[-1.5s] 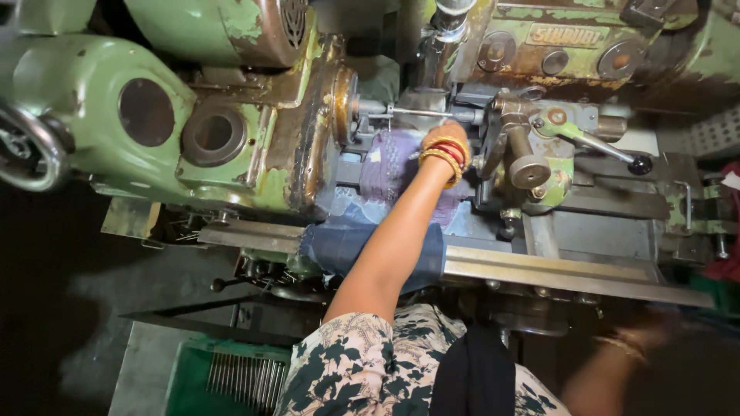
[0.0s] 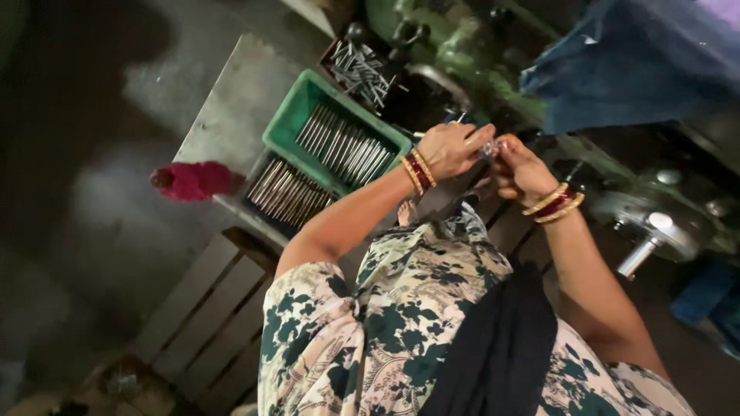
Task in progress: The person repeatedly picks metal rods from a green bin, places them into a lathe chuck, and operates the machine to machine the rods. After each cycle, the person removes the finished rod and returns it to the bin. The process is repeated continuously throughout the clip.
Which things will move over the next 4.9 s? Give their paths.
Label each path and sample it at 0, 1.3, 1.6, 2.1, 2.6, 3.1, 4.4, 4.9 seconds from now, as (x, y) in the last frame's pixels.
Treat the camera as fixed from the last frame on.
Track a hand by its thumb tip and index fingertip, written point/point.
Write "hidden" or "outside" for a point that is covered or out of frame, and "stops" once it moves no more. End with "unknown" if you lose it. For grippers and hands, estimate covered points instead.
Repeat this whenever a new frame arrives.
steel rod: (465, 134) (342, 117) hidden hidden hidden hidden hidden hidden
steel rod: hidden hidden hidden (291, 145) (487, 127) (497, 121) (393, 137) (391, 145)
metal drive collar with pin: (489, 149) hidden hidden (595, 130) (496, 115) (505, 115) (394, 134) (392, 143)
small hex key: hidden hidden hidden (591, 144) hidden hidden (617, 194) (590, 209)
left hand: (480, 156)/(491, 132) (341, 131)/(344, 128) (330, 183)/(333, 183) (312, 142)/(307, 136) (492, 125)/(498, 101) (526, 137)/(528, 115) (417, 122)/(396, 139) (417, 129)/(392, 148)
right hand: (505, 145)/(501, 156) (654, 166)/(648, 169) (656, 163)/(649, 167) (591, 147)/(588, 157) (508, 130)/(497, 146) (523, 126)/(514, 132) (632, 192)/(619, 193) (603, 210)/(593, 211)

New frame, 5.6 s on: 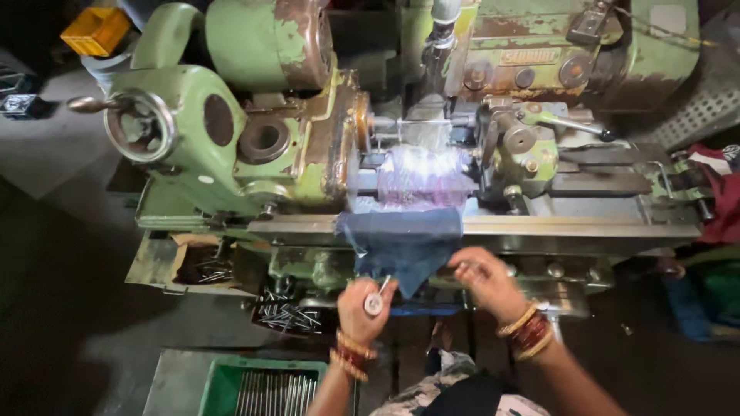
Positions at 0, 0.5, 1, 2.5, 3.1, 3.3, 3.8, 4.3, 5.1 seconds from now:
tailstock lever with black knob: (576, 126) (569, 110) (565, 118) (563, 120) (562, 124) (556, 122) (556, 127) (577, 116) (577, 116)
steel rod: (423, 122) (423, 122) (423, 122) (425, 121) (421, 148) (423, 140) (422, 144) (435, 146) (339, 289)
steel rod: (372, 305) (440, 136) (440, 129) (430, 123) (419, 124) (422, 117) (425, 120) (423, 113) (423, 113)
metal drive collar with pin: (373, 303) (404, 179) (421, 110) (414, 110) (396, 116) (396, 115) (397, 120) (398, 114) (398, 114)
metal drive collar with pin: (399, 125) (399, 125) (399, 125) (394, 124) hidden hidden hidden hidden (336, 292)
left hand: (392, 283)/(373, 296) (432, 107)/(434, 113) (428, 112)/(429, 115) (419, 109)/(424, 118) (399, 115)/(406, 124) (399, 115)/(407, 122) (395, 112)/(405, 117) (442, 134)/(430, 138) (345, 285)/(330, 281)
right hand: (467, 268)/(461, 262) (602, 109)/(602, 104) (592, 130)/(592, 122) (589, 127)/(588, 125) (588, 133)/(589, 132) (585, 139)/(586, 137) (583, 142)/(581, 134) (672, 179)/(671, 166) (434, 302)/(433, 304)

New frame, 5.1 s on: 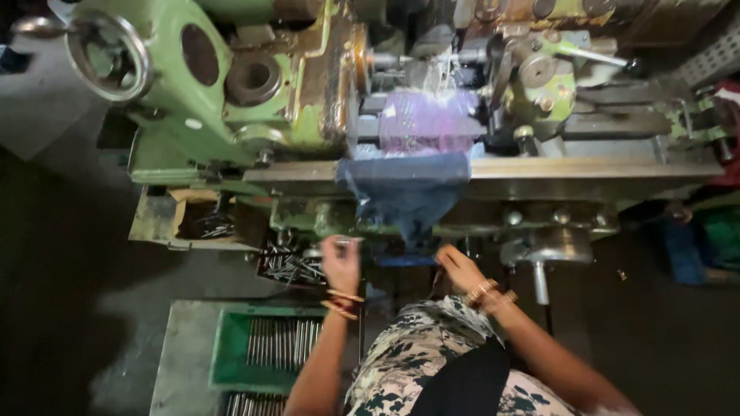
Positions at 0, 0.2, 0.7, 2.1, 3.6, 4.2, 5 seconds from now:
steel rod: (346, 242) (366, 266) (325, 296) hidden hidden hidden hidden
steel rod: hidden hidden hidden hidden (361, 253) (335, 283) (279, 306)
metal drive collar with pin: (342, 244) (379, 262) (360, 300) (449, 224) (367, 242) (350, 276) (322, 297)
small hex key: hidden hidden hidden (456, 232) hidden hidden (426, 274)
left hand: (351, 236)/(336, 233) (383, 265)/(371, 255) (356, 305)/(354, 293) (304, 376)/(300, 363) (365, 261)/(357, 237) (362, 285)/(356, 279) (328, 293)/(309, 304)
right hand: (440, 254)/(439, 256) (395, 255)/(393, 262) (367, 291)/(367, 301) (457, 231)/(457, 239) (381, 253)/(382, 259) (368, 271)/(364, 282) (431, 261)/(426, 274)

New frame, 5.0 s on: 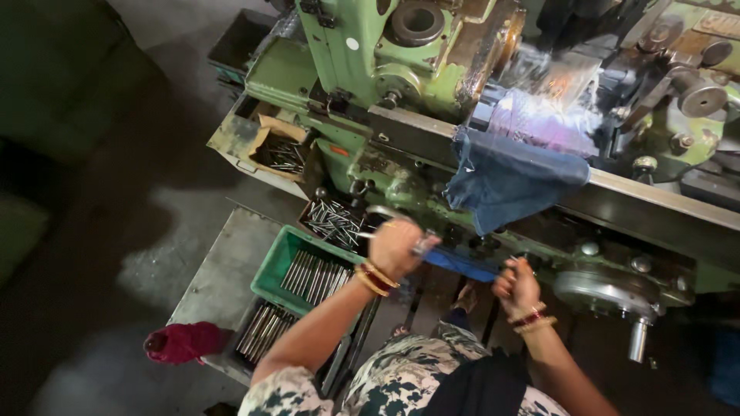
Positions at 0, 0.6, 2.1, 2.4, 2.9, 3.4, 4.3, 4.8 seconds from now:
tailstock lever with black knob: hidden outside (739, 104) (738, 107) (738, 109) (738, 110) (720, 113) (711, 120)
steel rod: hidden hidden (586, 73) (586, 73) (586, 73) (583, 73) (521, 85) (517, 91)
steel rod: (384, 237) (367, 265) (567, 89) (576, 90) (574, 87) (577, 84) (554, 89) (546, 89)
metal drive collar with pin: hidden hidden (537, 64) (537, 64) (537, 64) (538, 62) (496, 79) (494, 82)
metal drive collar with pin: (425, 243) (367, 264) (556, 70) (558, 69) (558, 67) (559, 65) (531, 77) (521, 77)
small hex key: (510, 265) (547, 269) hidden hidden hidden hidden hidden hidden
left hand: (433, 241)/(410, 246) (383, 254)/(370, 269) (571, 64)/(568, 72) (572, 64)/(571, 70) (572, 63)/(567, 71) (574, 60)/(570, 71) (543, 69)/(545, 78) (531, 69)/(528, 79)
right hand: (519, 255)/(510, 265) (551, 273)/(550, 275) outside outside outside outside outside outside

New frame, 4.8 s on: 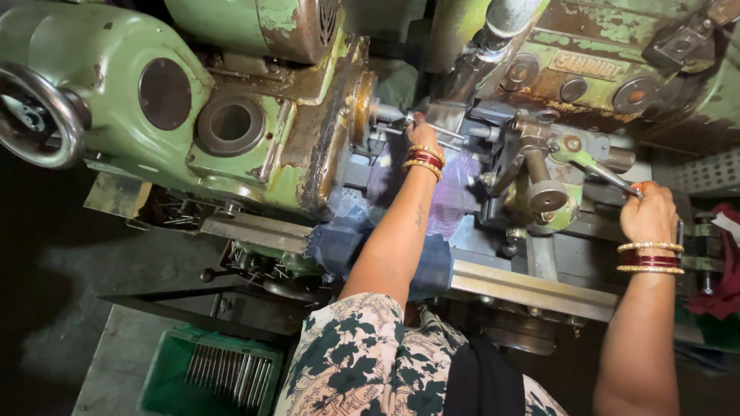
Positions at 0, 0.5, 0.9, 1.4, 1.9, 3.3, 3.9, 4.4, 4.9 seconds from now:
tailstock lever with black knob: (605, 172) (609, 173) (647, 164) (644, 180) stops
steel rod: (407, 136) (444, 135) (444, 126) (373, 208) (267, 330) (276, 371) hidden hidden hidden
steel rod: (438, 131) (445, 121) (445, 110) (449, 116) stops
metal drive collar with pin: (379, 128) hidden hidden hidden (262, 314) (319, 331) (427, 324) (415, 324) (326, 331)
metal drive collar with pin: (410, 118) (416, 114) (420, 105) (411, 113) stops
small hex key: hidden hidden hidden hidden hidden (338, 330) (447, 326) (437, 326) (340, 336)
left hand: (416, 111)/(419, 117) (416, 105)/(429, 113) (416, 102)/(427, 110) (491, 165)/(481, 149) (276, 312)/(268, 309) (278, 380)/(269, 361) (193, 376)/(195, 370) (244, 407)/(242, 399) (246, 348)/(250, 336)
right hand: (636, 195)/(637, 191) (629, 204)/(636, 199) (683, 199)/(684, 178) (657, 319)/(662, 313) (447, 362)/(444, 358) (341, 334)/(345, 336) (451, 332)/(451, 334) (439, 331)/(440, 336) (344, 344)/(347, 348)

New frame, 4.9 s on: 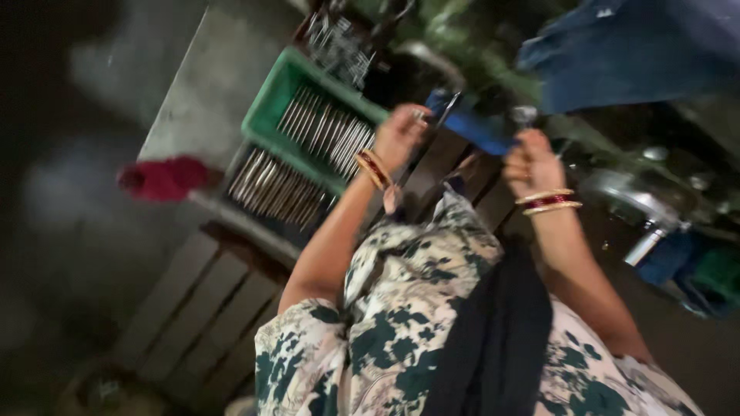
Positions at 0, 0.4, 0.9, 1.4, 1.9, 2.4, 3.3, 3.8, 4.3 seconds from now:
steel rod: (416, 118) (484, 134) (482, 136) (419, 154) (377, 166) (393, 158) (595, 106) outside outside
metal drive collar with pin: (525, 116) (495, 121) (507, 140) (519, 180) (378, 164) (394, 156) (597, 103) outside outside
small hex key: (525, 129) hidden hidden hidden (646, 204) (618, 195) hidden hidden hidden
left hand: (406, 121)/(411, 110) (493, 132)/(495, 116) (534, 164)/(532, 149) (566, 195)/(545, 186) (403, 150)/(387, 173) (420, 149)/(411, 161) (637, 91)/(607, 99) outside outside
right hand: (527, 139)/(529, 144) (508, 141)/(499, 143) (525, 148)/(516, 164) (529, 160)/(505, 180) (653, 206)/(646, 206) (625, 199)/(617, 200) (700, 121)/(695, 116) outside outside

